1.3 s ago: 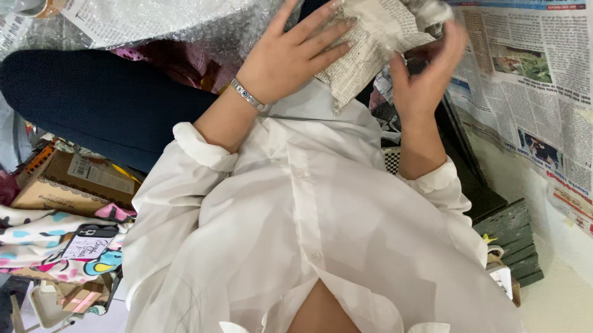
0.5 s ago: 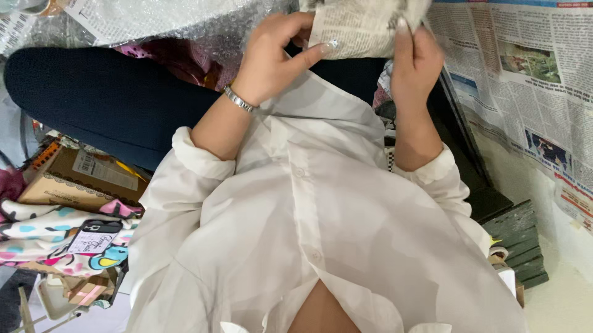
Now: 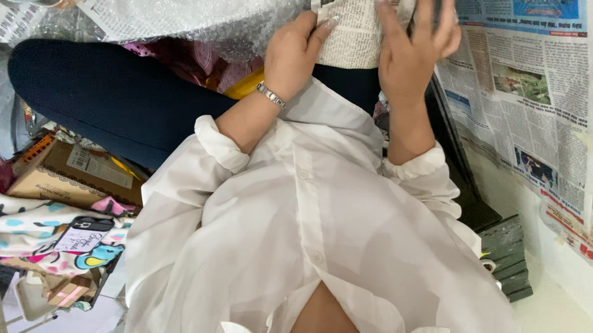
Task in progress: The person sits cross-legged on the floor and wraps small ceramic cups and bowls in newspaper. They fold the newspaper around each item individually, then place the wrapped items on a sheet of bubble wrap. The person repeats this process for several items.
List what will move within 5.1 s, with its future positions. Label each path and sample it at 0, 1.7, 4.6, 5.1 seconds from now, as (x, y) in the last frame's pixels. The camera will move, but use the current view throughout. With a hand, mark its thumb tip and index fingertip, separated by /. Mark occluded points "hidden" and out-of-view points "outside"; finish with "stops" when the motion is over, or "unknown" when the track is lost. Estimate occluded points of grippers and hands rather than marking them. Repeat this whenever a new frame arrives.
left hand: (330, 24)/(315, 34) (256, 83)/(248, 78) unknown
right hand: (391, 25)/outside outside (256, 73)/(249, 55) (237, 68)/(225, 56)

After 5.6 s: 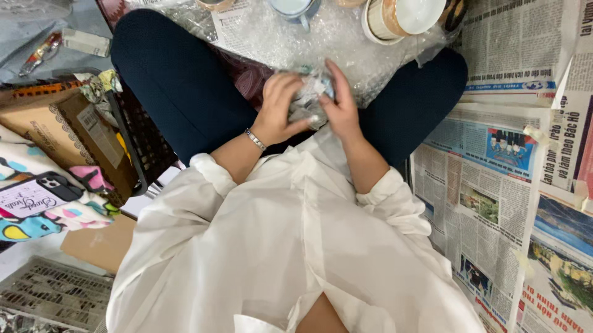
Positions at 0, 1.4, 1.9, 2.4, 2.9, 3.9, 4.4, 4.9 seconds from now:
crumpled newspaper wrapping: (310, 94) (330, 82) (327, 90) (310, 89) (329, 89) (346, 78) (339, 99) hidden
newspaper sheet with blue headline: hidden hidden hidden hidden hidden (287, 66) (273, 55) (277, 64)
left hand: (310, 120)/(304, 85) (268, 67)/(262, 65) (316, 107)/(320, 89) (252, 47)/(255, 53) (311, 82)/(305, 66) (276, 61)/(260, 37) (265, 62)/(247, 41) (266, 71)/(249, 52)
right hand: (322, 95)/(330, 65) (359, 76)/(357, 63) (358, 73)/(344, 68) (348, 76)/(335, 71) (365, 74)/(348, 69) (362, 84)/(378, 63) (371, 105)/(378, 83) (294, 96)/(306, 43)

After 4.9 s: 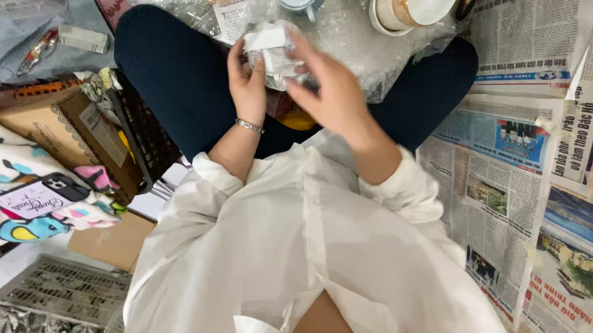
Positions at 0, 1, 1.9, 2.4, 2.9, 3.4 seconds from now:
newspaper sheet with blue headline: (272, 54) (307, 75) (299, 73) (309, 75) (323, 68) (309, 75)
left hand: (261, 61)/(243, 42) (291, 77)/(291, 57) (275, 61)/(277, 53) (272, 73)/(281, 56) (288, 79)/(279, 53) (261, 68)/(263, 53)
right hand: (288, 86)/(298, 30) (339, 60)/(327, 68) (327, 86)/(315, 74) (334, 72)/(329, 79) (338, 69)/(331, 80) (339, 79)/(331, 87)

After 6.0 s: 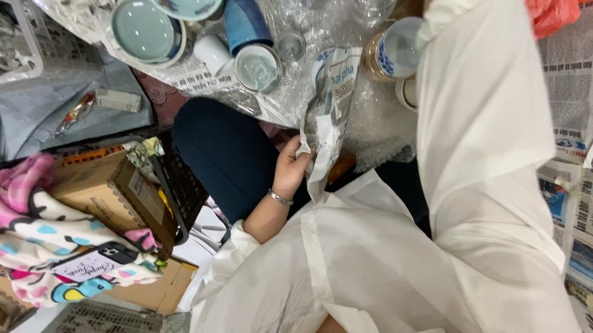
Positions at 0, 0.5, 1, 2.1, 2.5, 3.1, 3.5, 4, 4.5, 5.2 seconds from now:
newspaper sheet with blue headline: (329, 116) (390, 152) (442, 186) (413, 202) (412, 205) (416, 196) (426, 189) (420, 184) (435, 186) (445, 189)
left hand: (313, 152)/(314, 137) (366, 171)/(371, 147) (407, 203)/(409, 163) (380, 191)/(407, 198) (385, 188)/(405, 194) (391, 193)/(414, 200) (411, 189)/(398, 185) (409, 181)/(415, 155) (413, 205)/(437, 179) (422, 201)/(433, 164)

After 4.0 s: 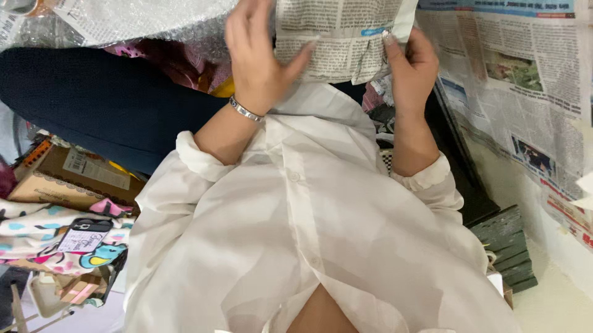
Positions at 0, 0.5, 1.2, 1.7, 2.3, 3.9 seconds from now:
newspaper sheet with blue headline: (341, 39) (357, 31) (379, 26) (387, 32) (341, 62) (218, 48)
left hand: (307, 46)/(281, 3) (351, 74)/(357, 16) (362, 62)/outside (347, 88)/(328, 23) (293, 73)/(322, 61) (215, 72)/(216, 61)
right hand: (390, 43)/(393, 32) (356, 70)/(376, 42) (388, 73)/(386, 74) (416, 29)/(421, 19) (372, 84)/(365, 75) (238, 68)/(220, 40)

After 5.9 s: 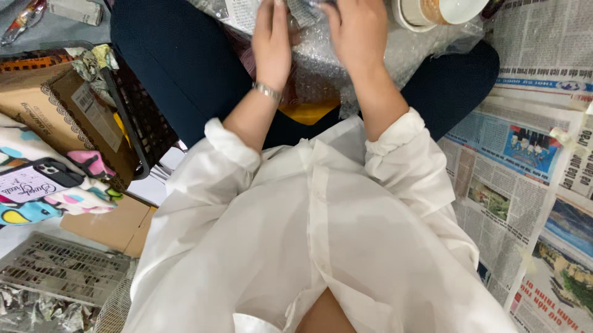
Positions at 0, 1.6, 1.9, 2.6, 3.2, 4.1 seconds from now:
round dish wrapped in whitish paper: hidden hidden hidden (312, 61) (309, 53) (333, 67)
left hand: (278, 8)/outside outside outside (284, 40)/(305, 37) (283, 49)/(272, 24) (315, 64)/(307, 20)
right hand: (325, 10)/outside (313, 70)/(307, 55) (310, 76)/(306, 54) (334, 48)/(328, 32) (335, 41)/(334, 23) (346, 50)/(336, 37)

